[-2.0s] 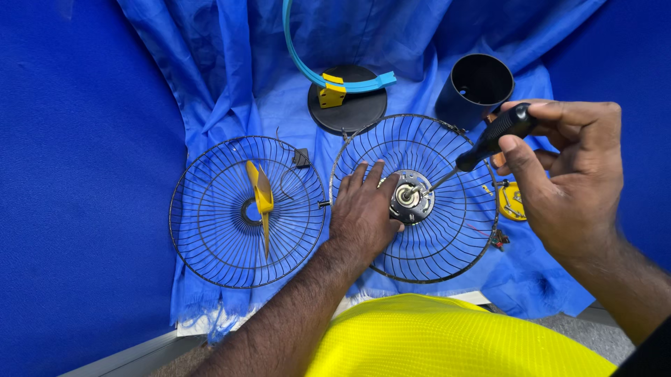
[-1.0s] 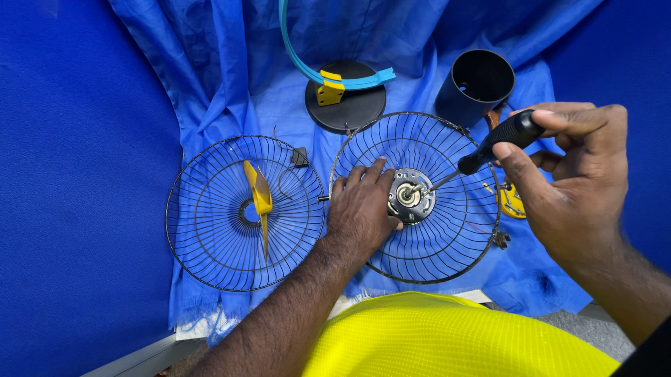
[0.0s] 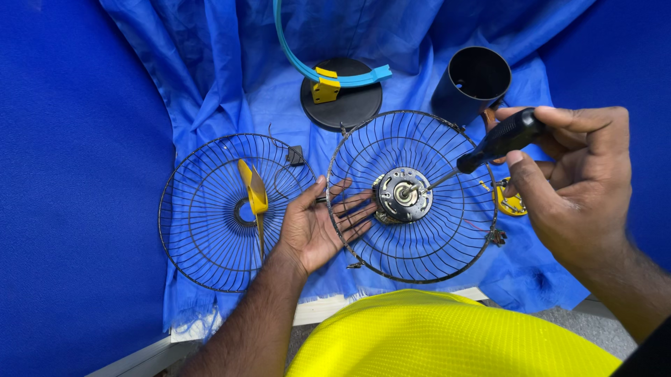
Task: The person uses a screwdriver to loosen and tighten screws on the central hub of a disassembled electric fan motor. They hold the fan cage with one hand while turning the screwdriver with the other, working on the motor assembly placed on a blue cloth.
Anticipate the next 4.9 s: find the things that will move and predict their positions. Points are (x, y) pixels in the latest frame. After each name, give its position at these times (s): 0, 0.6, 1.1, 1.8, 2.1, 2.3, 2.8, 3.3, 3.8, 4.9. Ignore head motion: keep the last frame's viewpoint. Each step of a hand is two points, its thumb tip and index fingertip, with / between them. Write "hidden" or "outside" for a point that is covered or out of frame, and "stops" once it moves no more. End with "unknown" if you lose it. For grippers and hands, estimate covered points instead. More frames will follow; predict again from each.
left hand: (320, 176)/(353, 181) (320, 170)/(353, 176) (321, 173)/(353, 176) (321, 173)/(352, 176) (321, 171)/(351, 173) (315, 165)/(348, 173) (331, 174)/(346, 168) (333, 178)/(346, 169) stops
right hand: (515, 153)/(550, 115) (509, 159)/(555, 119) (525, 159)/(556, 128) (519, 161)/(545, 134) (515, 152)/(555, 129) (520, 156)/(559, 126) (507, 168)/(547, 132) (505, 152)/(545, 116) (501, 147)/(535, 116) (505, 143)/(537, 118)

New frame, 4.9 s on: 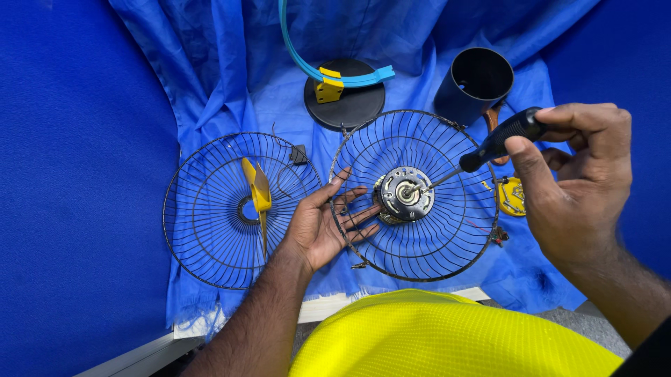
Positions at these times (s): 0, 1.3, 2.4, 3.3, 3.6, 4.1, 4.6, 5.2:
right hand: (514, 142)/(547, 117) (520, 144)/(542, 129) (525, 146)/(540, 122) (524, 138)/(545, 112) (509, 132)/(544, 110) (521, 140)/(538, 117) (508, 139)/(536, 126) (530, 150)/(552, 124)

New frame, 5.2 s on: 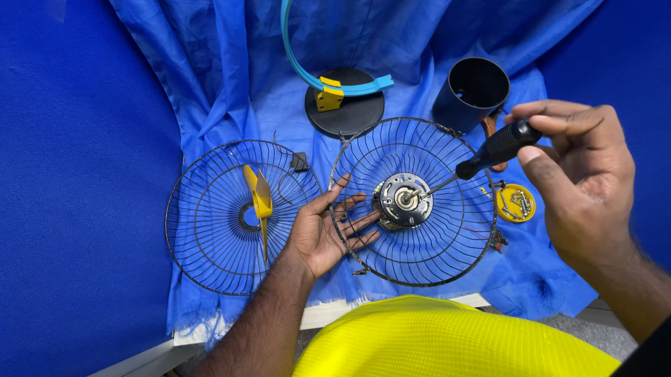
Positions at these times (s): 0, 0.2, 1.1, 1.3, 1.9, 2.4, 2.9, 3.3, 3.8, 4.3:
right hand: (526, 157)/(548, 132) (518, 150)/(546, 137) (509, 148)/(537, 127) (517, 155)/(534, 133) (510, 149)/(532, 123) (526, 154)/(543, 129) (516, 147)/(538, 126) (504, 146)/(536, 119) (514, 143)/(538, 124) (521, 150)/(545, 123)

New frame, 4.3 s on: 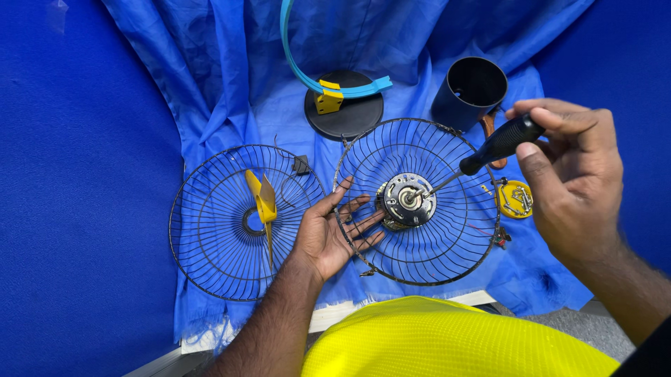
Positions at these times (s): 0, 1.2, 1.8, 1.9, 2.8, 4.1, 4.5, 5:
black-handled screwdriver: (482, 156) (472, 161) (476, 161) (474, 161) (471, 166) (472, 167) (470, 170) (478, 170)
right hand: (519, 150)/(542, 124) (510, 150)/(528, 130) (510, 143)/(533, 123) (520, 150)/(529, 124) (502, 155)/(524, 133) (514, 157)/(535, 130) (507, 166)/(534, 137) (515, 152)/(544, 145)

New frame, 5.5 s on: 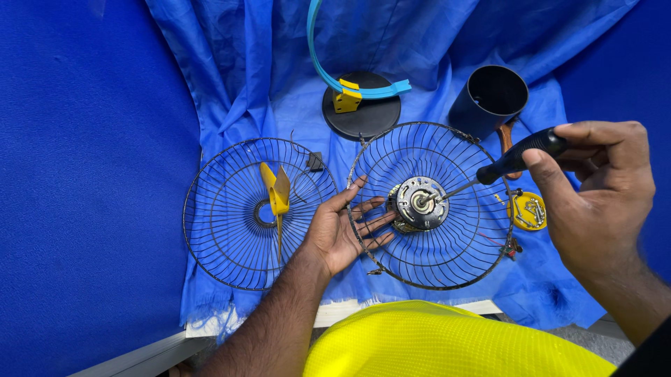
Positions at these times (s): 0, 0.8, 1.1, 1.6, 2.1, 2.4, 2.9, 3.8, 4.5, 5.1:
right hand: (535, 160)/(572, 140) (535, 156)/(565, 137) (530, 159)/(564, 138) (537, 149)/(572, 127) (524, 153)/(552, 132) (533, 151)/(560, 129) (531, 160)/(552, 139) (529, 147)/(562, 134) (521, 156)/(554, 133) (533, 154)/(559, 134)

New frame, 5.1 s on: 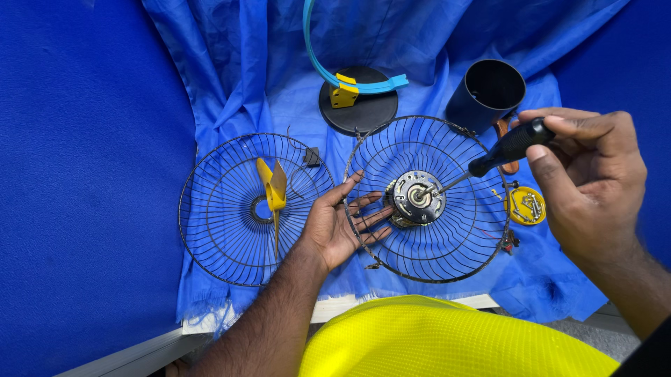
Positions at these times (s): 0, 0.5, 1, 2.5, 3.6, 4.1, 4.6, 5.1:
left hand: (350, 176)/(361, 172) (350, 177)/(363, 172) (350, 180)/(362, 174) (407, 228)/(401, 177) (409, 231)/(403, 178) (409, 231)/(407, 179) (415, 233)/(416, 209) (413, 243)/(414, 207)
right hand: (532, 150)/(558, 130) (532, 146)/(570, 138) (522, 150)/(558, 123) (538, 148)/(571, 119) (527, 148)/(552, 119) (523, 153)/(552, 124) (524, 150)/(554, 120) (531, 149)/(558, 120)

